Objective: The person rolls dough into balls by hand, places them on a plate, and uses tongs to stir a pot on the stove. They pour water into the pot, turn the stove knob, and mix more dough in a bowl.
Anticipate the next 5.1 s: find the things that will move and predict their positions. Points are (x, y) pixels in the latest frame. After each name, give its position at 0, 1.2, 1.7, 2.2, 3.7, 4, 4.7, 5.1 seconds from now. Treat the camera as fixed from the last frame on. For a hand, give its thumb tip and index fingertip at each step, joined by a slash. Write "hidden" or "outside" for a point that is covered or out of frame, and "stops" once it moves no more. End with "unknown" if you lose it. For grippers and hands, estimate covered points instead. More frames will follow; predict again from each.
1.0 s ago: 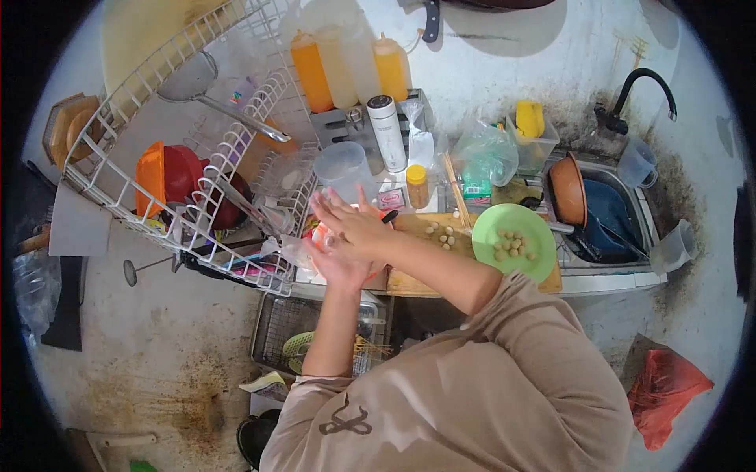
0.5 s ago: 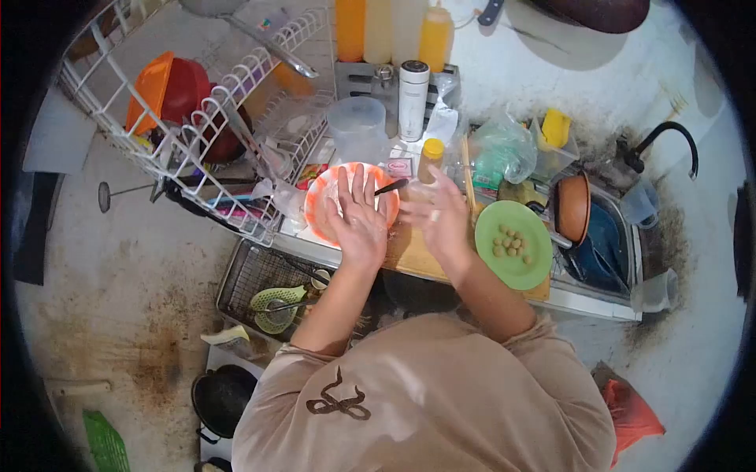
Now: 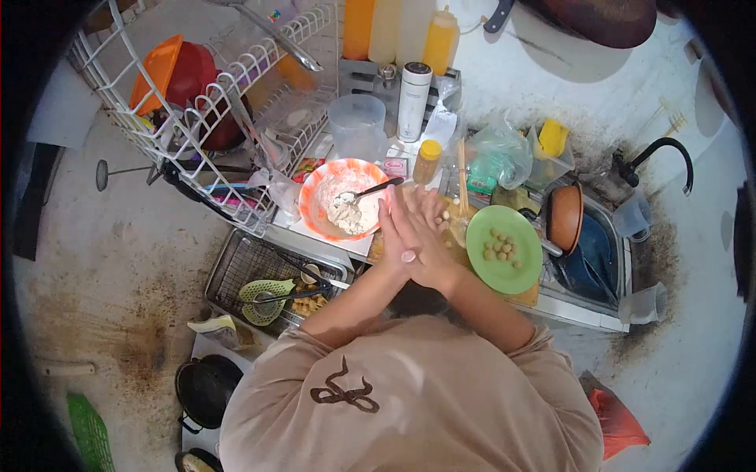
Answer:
left hand: (379, 204)/(419, 183) (399, 233)/(408, 212) (357, 257)/(364, 241) (368, 260)/(377, 253) (373, 232)/(397, 228) (371, 207)/(410, 206) (389, 206)/(429, 190) (388, 212)/(420, 184)
right hand: (405, 238)/(407, 191) (436, 226)/(432, 205) (396, 252)/(408, 217) (399, 245)/(402, 216) (398, 256)/(393, 243) (404, 260)/(393, 242) (389, 271)/(376, 208) (396, 273)/(378, 210)

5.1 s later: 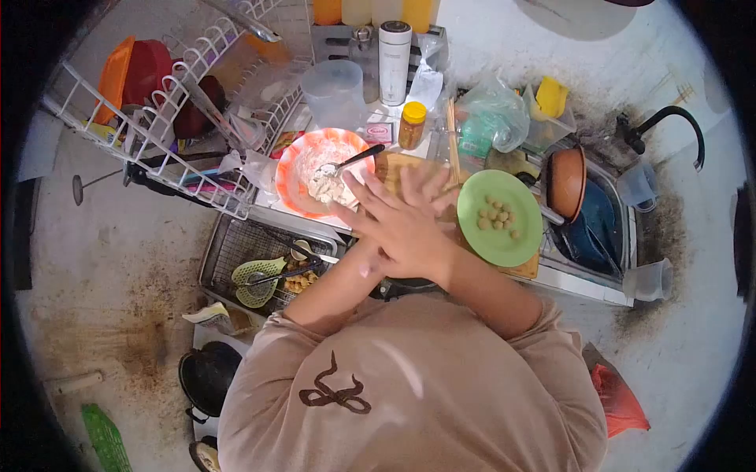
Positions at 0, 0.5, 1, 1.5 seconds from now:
left hand: (362, 186)/(397, 152) (374, 169)/(421, 148) (357, 173)/(414, 161) (373, 166)/(428, 159)
right hand: (375, 253)/(347, 186) (381, 224)/(367, 164) (407, 220)/(398, 185) (415, 220)/(408, 203)

